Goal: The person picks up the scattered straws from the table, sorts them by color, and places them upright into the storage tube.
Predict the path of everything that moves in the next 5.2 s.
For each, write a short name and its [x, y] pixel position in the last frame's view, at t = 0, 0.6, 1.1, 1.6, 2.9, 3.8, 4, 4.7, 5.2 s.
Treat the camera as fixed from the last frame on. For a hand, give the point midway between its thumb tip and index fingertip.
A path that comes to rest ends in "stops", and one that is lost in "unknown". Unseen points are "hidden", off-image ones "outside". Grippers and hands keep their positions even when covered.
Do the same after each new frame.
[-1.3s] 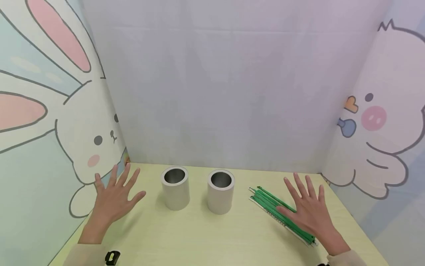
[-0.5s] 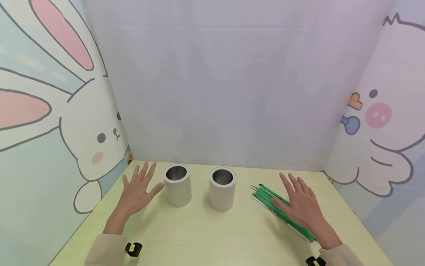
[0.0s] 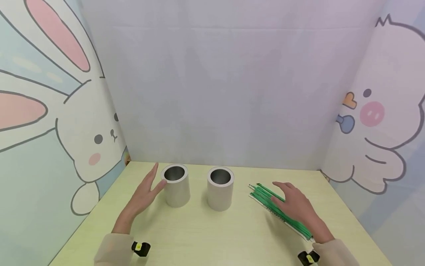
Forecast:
green wrapped straw: hidden hidden hidden hidden [282, 206] [247, 178] [238, 173] [203, 149] [192, 143]
right hand: [275, 194] [272, 196] [272, 202] [274, 204] [277, 201] [246, 173] [238, 167] [204, 142] [191, 136]

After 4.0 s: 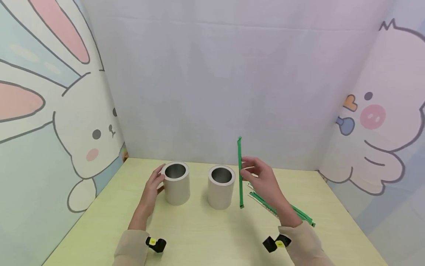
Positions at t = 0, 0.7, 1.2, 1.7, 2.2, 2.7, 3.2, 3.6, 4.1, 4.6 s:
green wrapped straw: [240, 172] [206, 148] [194, 141] [190, 149] [182, 157] [169, 163] stops
right hand: [241, 167] [207, 141] [194, 134] [191, 142] [183, 154] [215, 151] [259, 183] [271, 202] [273, 207] [273, 207]

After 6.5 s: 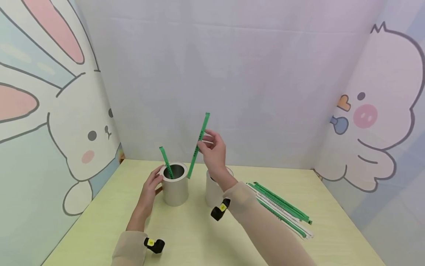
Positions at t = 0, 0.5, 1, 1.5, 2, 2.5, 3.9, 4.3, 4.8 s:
green wrapped straw: [199, 146] [188, 147] [179, 162] stops
green wrapped straw: [276, 215] [276, 215] [276, 215] [276, 215] [276, 215] [276, 215] [278, 214] [270, 205] [240, 187]
right hand: [200, 136] [190, 137] [185, 153] [207, 148] [251, 164] [267, 201] [270, 210] [264, 198] [238, 179]

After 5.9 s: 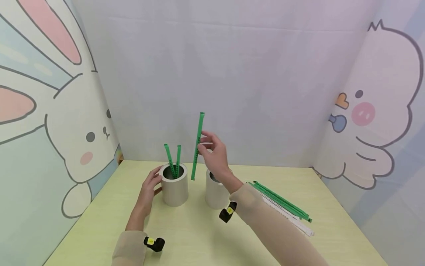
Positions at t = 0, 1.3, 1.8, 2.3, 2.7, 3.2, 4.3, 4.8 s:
green wrapped straw: [198, 146] [177, 162] stops
green wrapped straw: [282, 201] [282, 201] [282, 201] [282, 201] [282, 200] [282, 200] [236, 167] [204, 149]
right hand: [198, 138] [202, 145] [256, 165] [283, 196] [281, 199] [281, 199] [236, 168] [204, 149]

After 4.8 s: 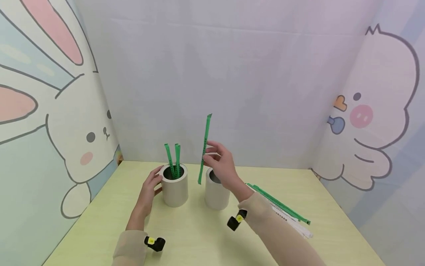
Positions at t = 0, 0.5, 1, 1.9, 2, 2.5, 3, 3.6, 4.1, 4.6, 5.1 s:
green wrapped straw: [205, 149] [190, 144] [180, 151] [177, 162] stops
green wrapped straw: [282, 205] [282, 205] [282, 205] [282, 205] [282, 205] [282, 205] [282, 205] [281, 202] [278, 195] [251, 185] [214, 166]
right hand: [204, 150] [189, 142] [178, 152] [207, 153] [219, 157] [261, 180] [275, 196] [276, 200] [272, 191] [248, 181] [212, 161]

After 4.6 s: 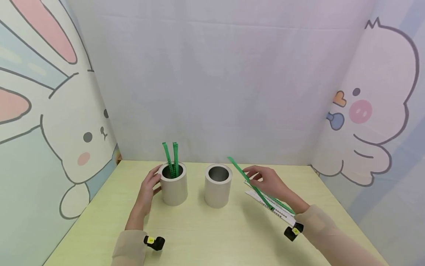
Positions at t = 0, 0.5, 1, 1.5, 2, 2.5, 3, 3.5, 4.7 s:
green wrapped straw: [250, 183] [212, 165] [185, 142] [178, 145] [172, 161] stops
right hand: [248, 179] [210, 160] [185, 137] [177, 138] [176, 148] [201, 149] [248, 167] [267, 188] [274, 192]

